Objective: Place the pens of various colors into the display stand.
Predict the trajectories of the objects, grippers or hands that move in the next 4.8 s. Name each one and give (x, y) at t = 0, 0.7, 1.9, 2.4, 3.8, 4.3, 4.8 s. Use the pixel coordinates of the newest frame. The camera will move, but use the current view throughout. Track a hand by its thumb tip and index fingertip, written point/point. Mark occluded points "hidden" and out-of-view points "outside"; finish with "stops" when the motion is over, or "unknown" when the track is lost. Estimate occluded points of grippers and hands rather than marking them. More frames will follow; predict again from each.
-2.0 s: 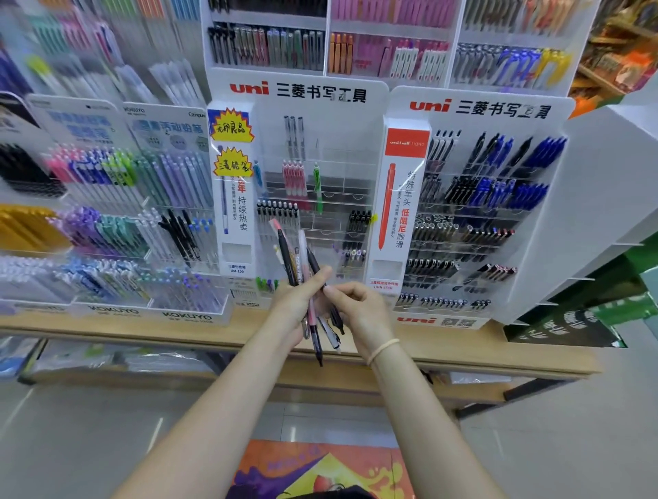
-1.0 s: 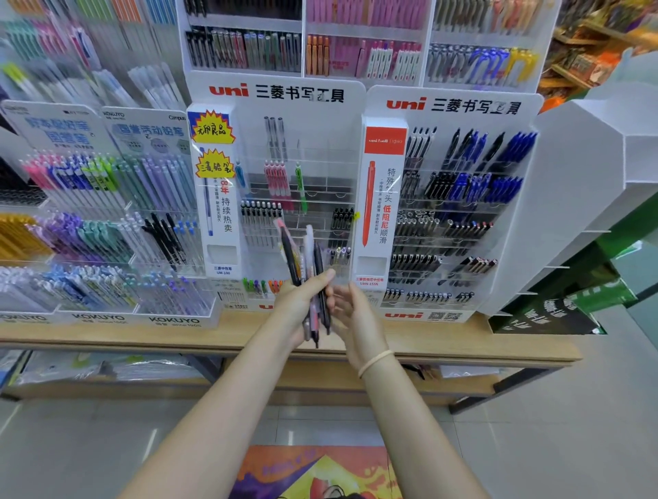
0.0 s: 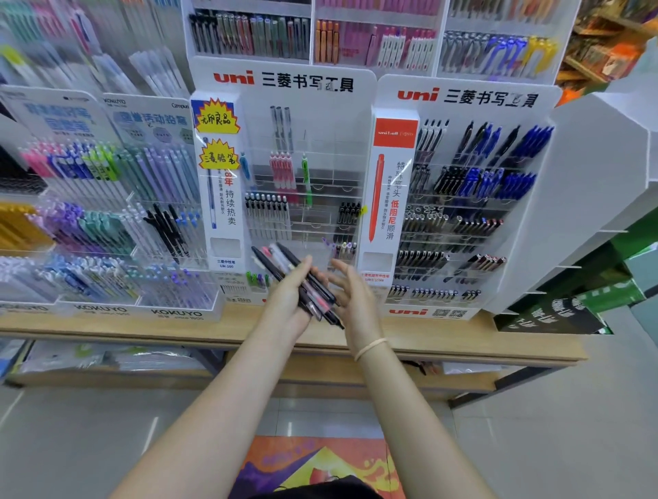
bunch of assorted pens: (298, 286) (307, 290) (282, 273) (97, 267) outside outside outside
black retractable pen: hidden hidden (302, 296) (171, 260) (7, 155) (7, 160) (7, 161)
left hand: (322, 264)/(320, 269) (328, 293)/(329, 295) (313, 271)/(306, 276) (125, 251)/(143, 260) outside outside outside
right hand: (345, 264)/(329, 259) (329, 262)/(325, 276) (313, 253)/(308, 261) (184, 229)/(176, 224) (1, 138)/(1, 137) (6, 144)/outside outside

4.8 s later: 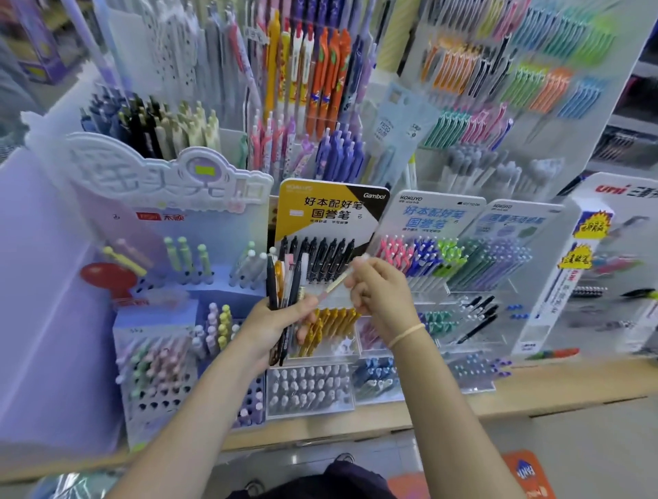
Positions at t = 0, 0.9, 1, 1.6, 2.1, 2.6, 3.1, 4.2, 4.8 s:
bunch of assorted pens: (285, 303) (258, 324) (261, 327) (391, 322) (599, 298) (614, 272) (607, 267) (618, 272) (622, 297)
clear pen with pink cap: (334, 285) (317, 371) (319, 369) (449, 338) (651, 297) outside (639, 220) hidden hidden
clear pen with pink cap: hidden hidden hidden hidden hidden hidden hidden (626, 248) outside
clear pen with gray cap: hidden hidden hidden hidden hidden hidden hidden (636, 250) (633, 278)
left hand: (318, 299)/(313, 317) (294, 318)/(294, 310) (296, 319)/(297, 312) (416, 317)/(409, 333) (616, 292)/(616, 301) (633, 257)/(625, 269) (624, 253)/(619, 261) (648, 267)/(624, 270) (639, 296)/(633, 299)
right hand: (354, 261)/(350, 275) (303, 332)/(307, 327) (308, 334)/(309, 323) (448, 307)/(442, 313) outside/(652, 275) outside (643, 211)/(639, 198) (646, 214)/(631, 214) outside

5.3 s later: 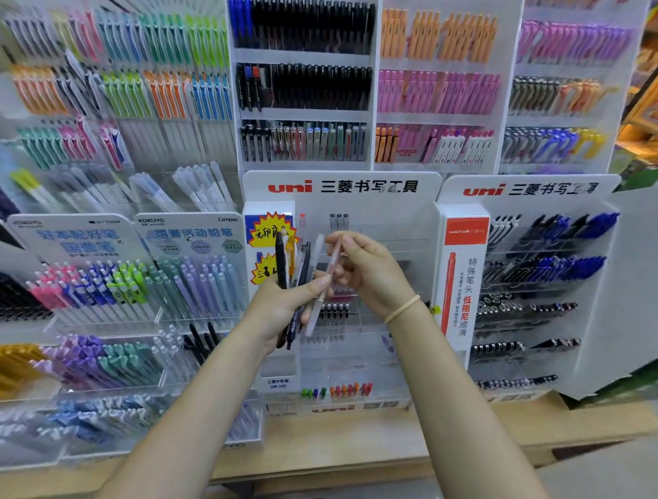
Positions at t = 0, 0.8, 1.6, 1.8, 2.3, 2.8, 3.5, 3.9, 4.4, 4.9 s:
bunch of assorted pens: (292, 286) (268, 268) (265, 272) (273, 280) (273, 308) (302, 321) (313, 285) (319, 280) (318, 273) (326, 273)
clear pen with pink cap: (324, 285) (324, 212) (310, 229) stops
clear pen with gray cap: (315, 259) hidden hidden (301, 250) (336, 287) (356, 310) (372, 251) (370, 211) (354, 228) (352, 231)
left hand: (326, 278)/(325, 281) (289, 247)/(289, 256) (291, 253)/(296, 255) (301, 266)/(303, 270) (304, 296)/(305, 296) (333, 308)/(332, 318) (344, 273)/(342, 275) (341, 255)/(335, 269) (340, 250)/(334, 266) (355, 263)/(344, 275)
right hand: (340, 240)/(325, 242) (334, 198)/(330, 190) (317, 210)/(318, 203) (316, 226)/(313, 228) (363, 273)/(361, 273) (356, 312)/(345, 304) (384, 230)/(377, 224) (378, 209)/(376, 197) (353, 215)/(352, 219) (357, 225)/(354, 232)

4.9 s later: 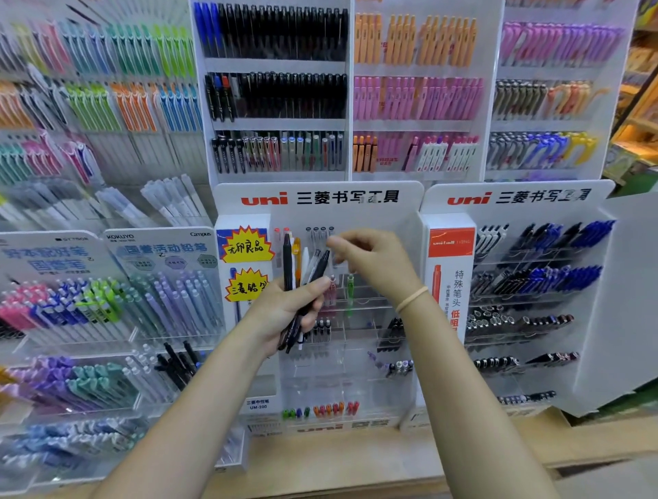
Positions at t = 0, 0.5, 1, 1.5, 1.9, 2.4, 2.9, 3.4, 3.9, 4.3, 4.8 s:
bunch of assorted pens: (298, 291) (298, 309) (261, 311) (279, 350) (310, 397) (314, 430) (320, 438) (321, 434) (307, 368) (299, 342) (162, 376)
clear pen with black cap: (314, 283) (329, 286) (306, 297) (315, 367) (348, 408) (370, 412) (363, 413) (360, 417) (360, 417) (360, 417) hidden
black retractable pen: hidden hidden hidden hidden (320, 387) (324, 432) (330, 439) (335, 435) (363, 343) (333, 345) (189, 397)
orange retractable pen: hidden hidden hidden hidden hidden hidden hidden (322, 411) (307, 346) (300, 320) (173, 356)
left hand: (329, 279)/(318, 293) (334, 307)/(317, 313) (294, 289)/(291, 291) (312, 332)/(310, 330) (341, 387)/(341, 390) (335, 415)/(344, 421) (339, 420)/(352, 419) (344, 427)/(356, 425) (339, 366)/(343, 358) (333, 334)/(338, 332) (203, 384)/(205, 379)
right hand: (331, 239)/(330, 246) (352, 253)/(347, 260) (344, 311)/(339, 312) (338, 351)/(330, 349) (360, 369)/(356, 370) (385, 391)/(382, 378) (365, 404)/(360, 398) (370, 389)/(369, 385) (390, 365)/(393, 367) (349, 372)/(342, 368) (206, 348)/(200, 358)

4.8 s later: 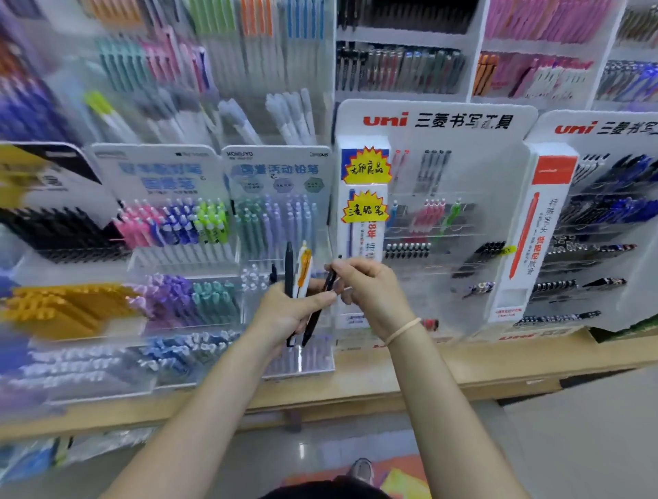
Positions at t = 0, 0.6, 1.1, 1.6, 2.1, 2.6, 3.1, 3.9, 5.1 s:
bunch of assorted pens: (296, 288) (24, 396) outside (2, 294) (18, 291) (6, 285) outside outside (50, 341)
black retractable pen: (319, 307) (86, 346) (16, 251) (63, 227) (79, 231) stops
white retractable pen: hidden (35, 402) outside (15, 293) (28, 291) (19, 282) (13, 273) (17, 412) (82, 329)
orange retractable pen: (303, 271) (27, 386) outside (0, 289) (18, 287) (6, 272) outside (5, 390) (62, 327)
left hand: (336, 294)/(335, 290) (46, 377)/(60, 375) outside/(2, 297) (16, 281)/(37, 266) (29, 279)/(50, 262) (10, 276)/(48, 261) outside/(16, 292) (5, 395)/(47, 399) (77, 350)/(87, 346)
right hand: (339, 262)/(333, 271) (117, 326)/(109, 320) (50, 237)/(41, 228) (83, 207)/(83, 202) (80, 207)/(87, 211) (29, 219)/(44, 222) (44, 244)/(48, 252) (38, 371)/(30, 370) (96, 301)/(98, 300)

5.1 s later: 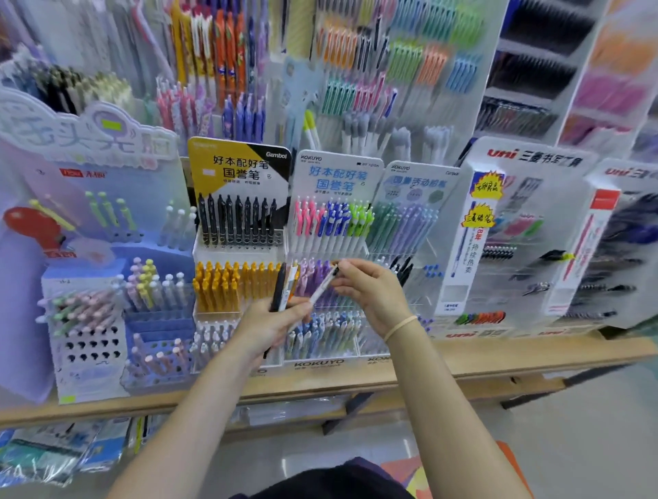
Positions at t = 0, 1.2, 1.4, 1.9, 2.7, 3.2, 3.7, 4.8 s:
bunch of assorted pens: (281, 298) (509, 270) (509, 274) (519, 277) hidden hidden hidden hidden
white retractable pen: (322, 287) (530, 247) (519, 253) hidden hidden hidden hidden hidden
orange retractable pen: (290, 288) (514, 262) (515, 267) (527, 269) (599, 203) (542, 227) (539, 229) (557, 230)
black retractable pen: hidden hidden hidden (517, 279) (531, 249) (536, 255) (534, 256) (547, 256)
left hand: (306, 306)/(306, 304) (519, 263)/(515, 270) (515, 266)/(518, 270) (528, 263)/(527, 273) (539, 232)/(539, 242) (540, 239)/(546, 246) (538, 242)/(543, 246) (550, 242)/(557, 244)
right hand: (338, 266)/(332, 266) (535, 240)/(534, 238) (519, 249)/(516, 247) (544, 241)/(534, 243) (614, 189)/(615, 183) (544, 219)/(540, 213) (540, 224)/(535, 219) (561, 223)/(556, 219)

